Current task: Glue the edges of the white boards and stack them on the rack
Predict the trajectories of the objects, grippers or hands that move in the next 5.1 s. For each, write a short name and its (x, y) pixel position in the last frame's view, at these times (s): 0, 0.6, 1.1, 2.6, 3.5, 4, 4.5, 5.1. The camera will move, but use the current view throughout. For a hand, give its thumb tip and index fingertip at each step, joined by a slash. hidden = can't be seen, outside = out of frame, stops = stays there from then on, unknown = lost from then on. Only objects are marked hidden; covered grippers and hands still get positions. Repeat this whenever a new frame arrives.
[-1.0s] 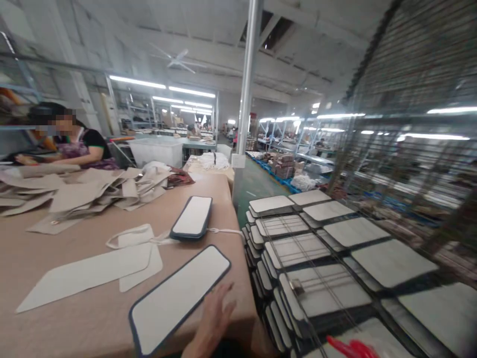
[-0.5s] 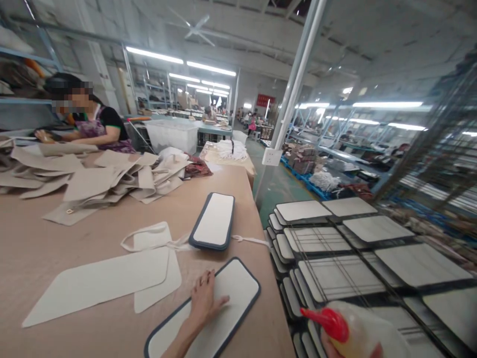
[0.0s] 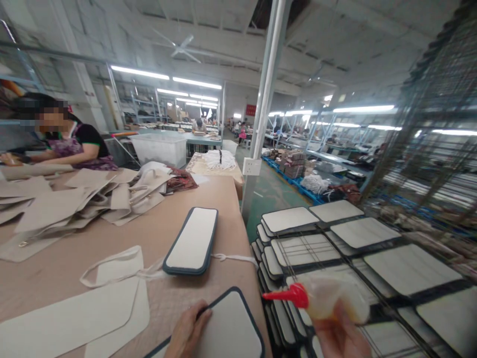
white board with dark blue border: (220, 340) (195, 340) hidden outside outside outside outside outside
glue bottle with red nozzle: (330, 299) (342, 259) (355, 240) outside hidden hidden (440, 342) (422, 345)
left hand: (207, 309)/(209, 315) outside unknown
right hand: (334, 299)/(332, 294) (351, 259)/(341, 234) (363, 245)/(374, 219) outside/(450, 301) unknown

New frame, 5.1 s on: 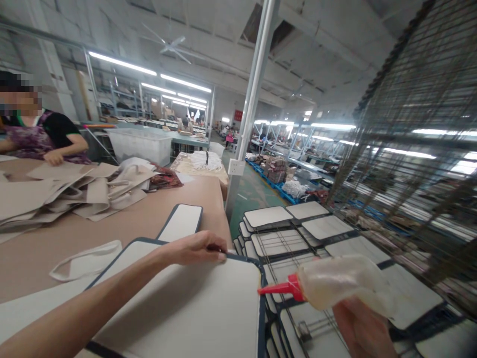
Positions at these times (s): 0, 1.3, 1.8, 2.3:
white board with dark blue border: (183, 298) (185, 291) (183, 288) (194, 293)
glue bottle with red nozzle: (340, 281) hidden hidden (353, 296)
left hand: (228, 261)/(218, 264) (227, 249)/(217, 255) (222, 241)/(214, 247) (219, 237)/(210, 245)

